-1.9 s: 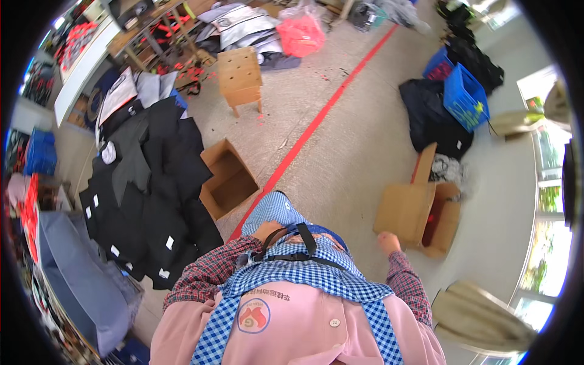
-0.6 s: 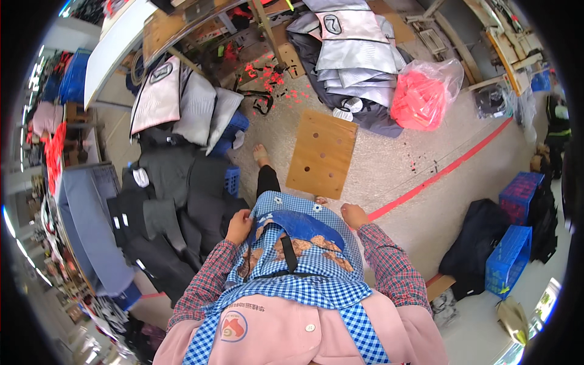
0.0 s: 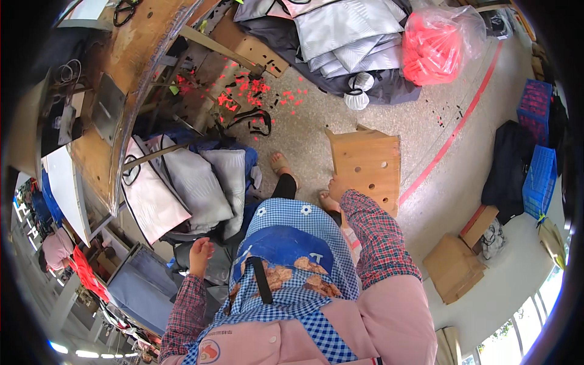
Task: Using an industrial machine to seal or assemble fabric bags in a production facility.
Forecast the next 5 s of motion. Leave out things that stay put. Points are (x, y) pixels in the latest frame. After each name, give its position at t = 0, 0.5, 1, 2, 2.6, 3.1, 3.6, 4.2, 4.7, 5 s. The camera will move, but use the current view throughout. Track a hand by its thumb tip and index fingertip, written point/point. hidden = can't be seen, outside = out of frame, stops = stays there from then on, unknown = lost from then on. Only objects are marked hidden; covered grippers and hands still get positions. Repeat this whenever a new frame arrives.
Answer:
wooden stool with holes: (367, 172) (354, 153) hidden hidden hidden hidden hidden hidden hidden hidden
pink and silver fabric bag with black trim: (151, 196) (151, 196) (152, 206) (248, 298) (282, 265) (216, 222) (185, 190) (184, 173) (185, 162) (180, 190)
left hand: (207, 242)/(209, 239) (215, 214)/(218, 214) (180, 210)/(186, 195) outside (228, 288)/(204, 281) (127, 221)/(132, 223) (94, 179)/(99, 186) (83, 161)/(89, 168) (78, 157)/(85, 163) (84, 197)/(95, 202)
right hand: (334, 197)/(334, 192) (317, 170)/(318, 170) (341, 105)/(342, 105) (233, 229)/(232, 230) (259, 274)/(241, 269) (133, 193)/(133, 177) (89, 142)/(96, 138) (83, 124)/(88, 126) (80, 116)/(85, 120) (95, 125)/(92, 124)

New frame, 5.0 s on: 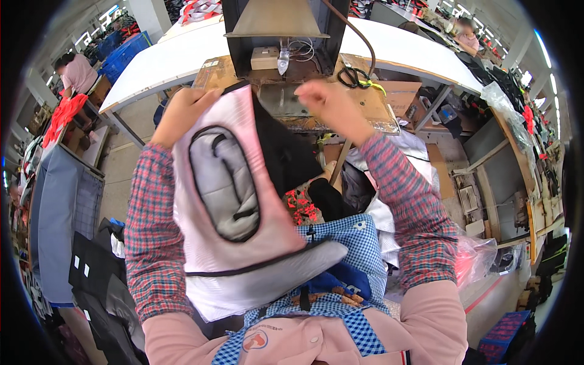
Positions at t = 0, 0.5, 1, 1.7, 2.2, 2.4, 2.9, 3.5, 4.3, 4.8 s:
pink and silver fabric bag with black trim: (239, 201) (225, 291) (208, 279) (260, 165) (268, 150) (269, 149) (262, 149) (243, 299) (344, 260) (325, 253)
left hand: (218, 93)/(204, 107) (232, 191)/(228, 182) (114, 205)/(116, 213) (262, 101)/(243, 110) (262, 81)/(250, 89) (262, 79)/(251, 86) (245, 79)/(233, 90) (256, 218)/(232, 210) (425, 333)/(415, 327) (296, 176)/(291, 160)
right hand: (303, 96)/(298, 92) (248, 261)/(228, 261) (238, 227)/(240, 211) (287, 95)/(284, 104) (289, 77)/(283, 84) (289, 72)/(280, 80) (327, 64)/(323, 68) (341, 188)/(338, 172) (358, 201)/(365, 196) (324, 162)/(333, 168)

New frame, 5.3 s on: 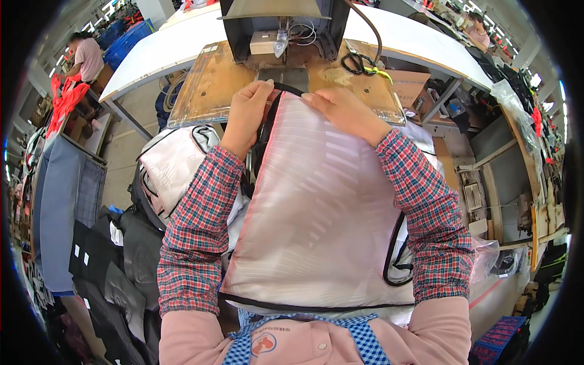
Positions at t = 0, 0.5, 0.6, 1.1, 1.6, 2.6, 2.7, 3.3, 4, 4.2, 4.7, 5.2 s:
pink and silver fabric bag with black trim: (315, 205) (315, 181) (315, 180) (317, 174) (329, 215) (317, 202) (318, 196) (324, 147) (336, 150) (415, 151) (516, 193) (432, 181)
left hand: (270, 80)/(276, 93) (267, 61)/(272, 68) (268, 60)/(272, 66) (268, 52)/(273, 56) (273, 153)/(277, 127) (270, 163)/(281, 155) (262, 148)/(275, 142) (281, 84)/(290, 88) (253, 95)/(269, 96) (246, 181)/(252, 177) (269, 235)/(264, 232) (234, 222)/(230, 222)
right hand: (307, 98)/(319, 107) (301, 71)/(312, 80) (302, 69)/(314, 78) (298, 61)/(309, 68) (323, 124)/(318, 121) (341, 164)/(352, 163) (339, 156)/(350, 155) (347, 86)/(357, 98) (380, 100)/(381, 104) (487, 126)/(477, 121) unknown

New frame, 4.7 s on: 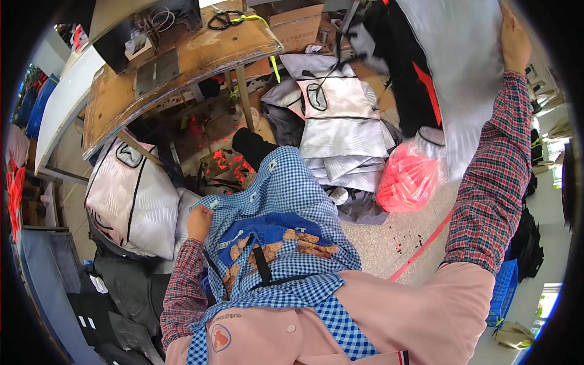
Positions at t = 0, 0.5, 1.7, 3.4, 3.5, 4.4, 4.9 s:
pink and silver fabric bag with black trim: (447, 78) (356, 97) (317, 75) stops
pink and silver fabric bag with black trim: (132, 196) (132, 196) (111, 201) (154, 294) (153, 294) (155, 178) (160, 153)
left hand: (212, 213)/(206, 212) (179, 217)/(176, 218) (134, 208)/(129, 201) (120, 197)/(124, 195) (118, 198)/(122, 196) (120, 94)/(116, 96) (125, 72)/(123, 76)
right hand: (506, 12)/(504, 10) (398, 83)/(401, 85) (354, 185)/(355, 183) (195, 272)/(167, 281) (197, 275)/(172, 283) (141, 73)/(145, 78) (144, 57)/(144, 62)

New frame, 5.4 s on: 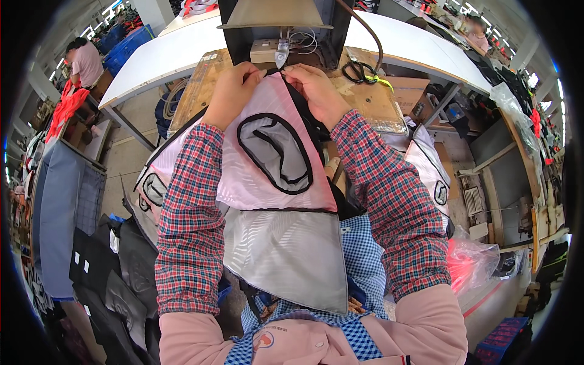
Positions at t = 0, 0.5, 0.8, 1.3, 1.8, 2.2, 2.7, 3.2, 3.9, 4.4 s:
pink and silver fabric bag with black trim: (278, 192) (279, 192) (260, 207) (161, 299) (165, 315) (207, 251) (254, 180) (259, 152) (259, 143) (249, 194)
left hand: (262, 74)/(256, 75) (259, 73)/(253, 75) (206, 106)/(204, 110) (116, 211)/(114, 202) (105, 287)/(110, 268) (181, 174)/(171, 174) (255, 117)/(232, 124) (248, 84)/(233, 96) (249, 75)/(238, 84) (199, 124)/(190, 136)
right hand: (288, 69)/(283, 71) (294, 64)/(290, 69) (329, 84)/(325, 83) (206, 304)/(191, 306) (172, 251)/(170, 229) (267, 238)/(254, 211) (291, 100)/(290, 106) (288, 74)/(285, 81) (292, 62)/(285, 67) (337, 175)/(337, 158)

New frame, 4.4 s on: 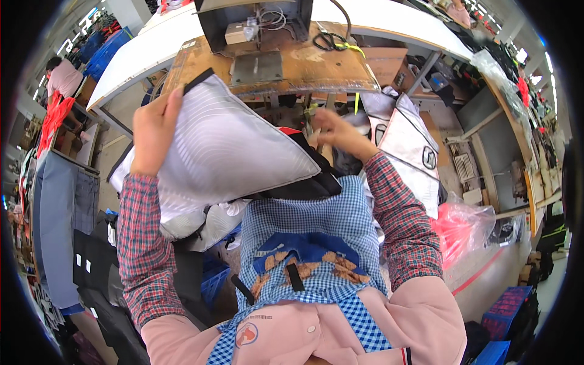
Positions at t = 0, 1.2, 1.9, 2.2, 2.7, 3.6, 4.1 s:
pink and silver fabric bag with black trim: (228, 151) (346, 224) (313, 207) (307, 179) (303, 154) (311, 160) (319, 225)
left hand: (180, 91)/(174, 105) (409, 294)/(398, 290) (246, 101)/(249, 98) (240, 67)/(249, 75) (242, 44)/(245, 53) (237, 64)/(234, 51) (276, 218)/(290, 208)
right hand: (313, 132)/(313, 119) (351, 166)/(353, 161) (297, 112)/(306, 123) (288, 81)/(300, 91) (284, 54)/(298, 65) (305, 69)/(302, 66) (299, 180)/(299, 166)

